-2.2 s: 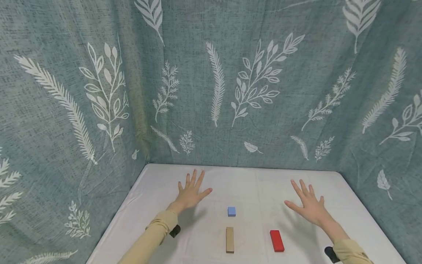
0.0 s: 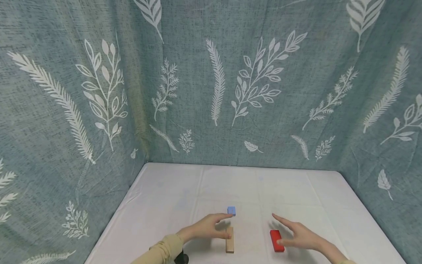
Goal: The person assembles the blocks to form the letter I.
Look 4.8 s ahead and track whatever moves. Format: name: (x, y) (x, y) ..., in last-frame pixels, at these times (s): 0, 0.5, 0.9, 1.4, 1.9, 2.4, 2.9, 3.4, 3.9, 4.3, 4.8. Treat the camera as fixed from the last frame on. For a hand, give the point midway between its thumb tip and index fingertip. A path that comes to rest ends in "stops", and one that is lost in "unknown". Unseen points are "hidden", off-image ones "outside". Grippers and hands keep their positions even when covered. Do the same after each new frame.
red rectangular block: (277, 241) (277, 241) (277, 241) (277, 241) (277, 241) (277, 240) (277, 239) (276, 239) (275, 235) (273, 232) (267, 235)
long natural wood block: (229, 240) (229, 240) (229, 240) (230, 239) (230, 239) (229, 239) (229, 238) (229, 237) (230, 229) (232, 220) (235, 219)
left hand: (223, 221) (221, 230) (221, 233) (221, 235) (221, 235) (221, 234) (221, 232) (221, 233) (222, 225) (223, 216) (226, 214)
right hand: (263, 224) (264, 232) (264, 235) (265, 237) (265, 237) (266, 237) (265, 236) (265, 236) (264, 232) (262, 228) (257, 230)

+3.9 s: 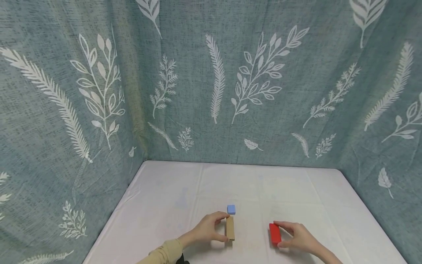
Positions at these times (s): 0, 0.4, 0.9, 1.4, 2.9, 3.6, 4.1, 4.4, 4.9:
red rectangular block: (275, 234) (273, 231) (267, 234) (261, 240) (257, 247) stops
long natural wood block: (230, 228) (232, 218) (235, 217) hidden (236, 221) (236, 222) stops
left hand: (221, 224) (223, 214) (225, 213) unknown
right hand: (264, 230) (262, 226) (256, 229) (250, 235) (247, 243) stops

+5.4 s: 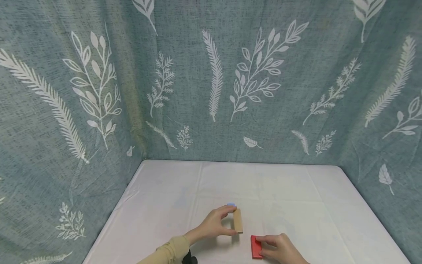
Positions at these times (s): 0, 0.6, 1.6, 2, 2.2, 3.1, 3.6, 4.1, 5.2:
long natural wood block: (238, 221) (244, 217) (247, 208) (250, 208) (250, 209) (251, 219) (251, 224) stops
left hand: (228, 217) (234, 213) (237, 205) (239, 205) (239, 206) (240, 216) (241, 221) stops

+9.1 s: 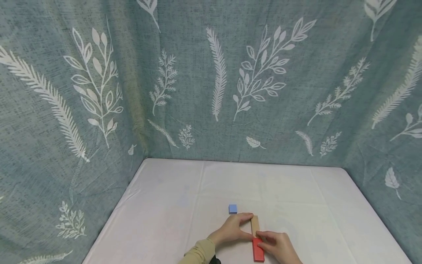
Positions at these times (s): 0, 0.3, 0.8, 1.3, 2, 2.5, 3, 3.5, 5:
left hand: (245, 223) (246, 222) (243, 218) (236, 208) (223, 199) (219, 199) (221, 206) stops

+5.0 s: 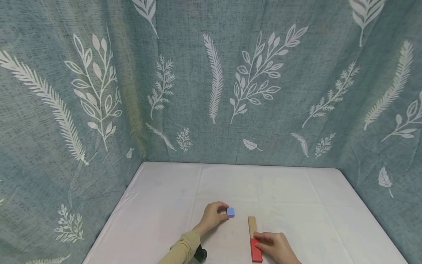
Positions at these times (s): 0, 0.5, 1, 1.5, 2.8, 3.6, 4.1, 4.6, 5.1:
small blue cube: (230, 212) (228, 205) (227, 195) (231, 186) (249, 186) (249, 194) (251, 199) (250, 203) (251, 207)
left hand: (221, 210) (219, 202) (216, 193) (221, 184) (238, 184) (238, 192) (239, 196) (239, 201) (240, 204)

